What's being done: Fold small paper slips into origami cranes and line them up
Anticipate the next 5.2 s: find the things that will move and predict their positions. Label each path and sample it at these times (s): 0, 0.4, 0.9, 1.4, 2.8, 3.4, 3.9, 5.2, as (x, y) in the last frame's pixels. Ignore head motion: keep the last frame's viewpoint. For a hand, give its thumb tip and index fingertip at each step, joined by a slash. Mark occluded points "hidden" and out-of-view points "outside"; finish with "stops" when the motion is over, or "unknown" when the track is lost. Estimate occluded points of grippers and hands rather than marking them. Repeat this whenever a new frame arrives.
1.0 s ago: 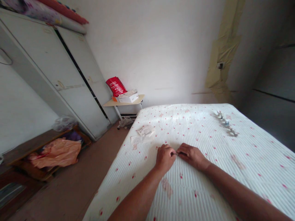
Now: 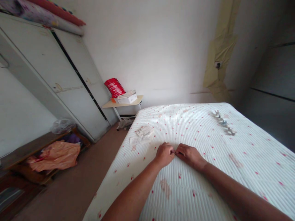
small partly folded paper crane: (175, 153) (175, 154) (174, 153) (176, 153) (174, 147) stops
left hand: (172, 152)/(174, 155) (173, 155)/(175, 156) (172, 153)/(174, 155) (172, 153)/(175, 155) (176, 151)/(174, 148) (175, 151)/(175, 150) (175, 150)/(176, 150) (175, 152)/(176, 153)
right hand: (178, 153)/(178, 156) (178, 152)/(177, 155) (179, 152)/(176, 154) (178, 152)/(176, 154) (177, 150)/(178, 150) (177, 152)/(177, 151) (178, 149)/(177, 150) (178, 150)/(178, 152)

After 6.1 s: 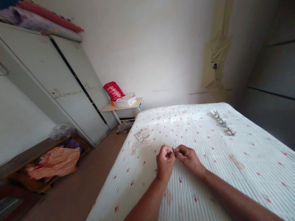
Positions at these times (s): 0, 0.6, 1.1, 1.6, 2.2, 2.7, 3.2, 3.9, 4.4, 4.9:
small partly folded paper crane: (174, 150) (174, 150) (172, 149) (171, 151) (178, 159) (178, 159) (178, 156) (177, 156) (173, 150) (174, 150)
left hand: (173, 154)/(173, 153) (174, 154)/(175, 156) (173, 151)/(173, 153) (171, 152)/(171, 155) (174, 161)/(174, 163) (176, 161)/(176, 163) (175, 158)/(176, 158) (173, 159)/(176, 159) (172, 153)/(171, 153) (174, 154)/(173, 153)
right hand: (177, 152)/(177, 155) (177, 152)/(177, 154) (177, 154)/(172, 154) (178, 156)/(173, 156) (178, 159)/(176, 155) (179, 158)/(178, 156) (179, 155)/(180, 155) (178, 156)/(178, 160) (179, 151)/(180, 152) (174, 153)/(176, 153)

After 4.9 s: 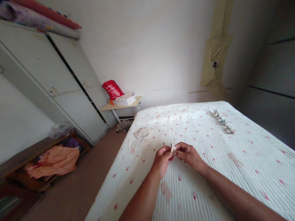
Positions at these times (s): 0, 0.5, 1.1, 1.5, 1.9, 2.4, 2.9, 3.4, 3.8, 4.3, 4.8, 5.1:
small partly folded paper crane: (173, 149) (175, 151) (175, 150) (173, 150) (175, 151) (177, 152) (177, 150) (180, 154) stops
left hand: (173, 153)/(173, 151) (174, 153)/(173, 152) (173, 153)/(173, 153) (172, 151)/(171, 152) (174, 152)/(172, 152) (179, 154)/(174, 148) (179, 155)/(176, 147) (176, 155)/(180, 157) stops
right hand: (173, 152)/(175, 152) (175, 152)/(179, 158) (176, 154)/(175, 149) (177, 153)/(177, 149) (175, 150)/(179, 154) (180, 150)/(181, 147) (180, 152)/(180, 149) (183, 153)/(183, 155) (184, 157)/(181, 159) (183, 156)/(181, 158) (184, 154)/(182, 156) (183, 154)/(183, 155)

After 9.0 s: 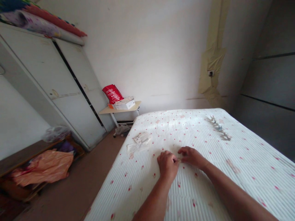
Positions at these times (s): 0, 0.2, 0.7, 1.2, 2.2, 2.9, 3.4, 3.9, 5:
right hand: (183, 159)/(179, 156) (183, 157)/(179, 159) (184, 159)/(183, 161) (185, 160)/(184, 163) (183, 161)/(180, 164) (183, 161)/(181, 161) stops

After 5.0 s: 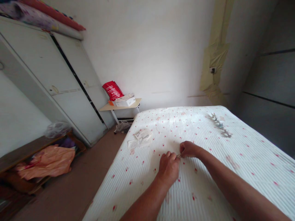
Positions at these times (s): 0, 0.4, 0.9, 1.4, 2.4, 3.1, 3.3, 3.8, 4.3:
small partly folded paper crane: (180, 156) (179, 155) (180, 156) (180, 155) (177, 148) (176, 148) (176, 148) (176, 148) (174, 147)
left hand: (177, 162)/(179, 162) (177, 162)/(179, 162) (177, 162)/(179, 162) (178, 158)/(181, 159) (174, 150)/(176, 148) (175, 149)/(175, 148) (176, 150)/(176, 148) (175, 150)/(176, 149) (174, 148)/(175, 147)
right hand: (185, 156)/(182, 155) (183, 157)/(182, 155) (184, 156)/(182, 155) (184, 156)/(183, 155) (183, 154)/(182, 156) (177, 148)/(179, 151) (177, 148)/(179, 152) stops

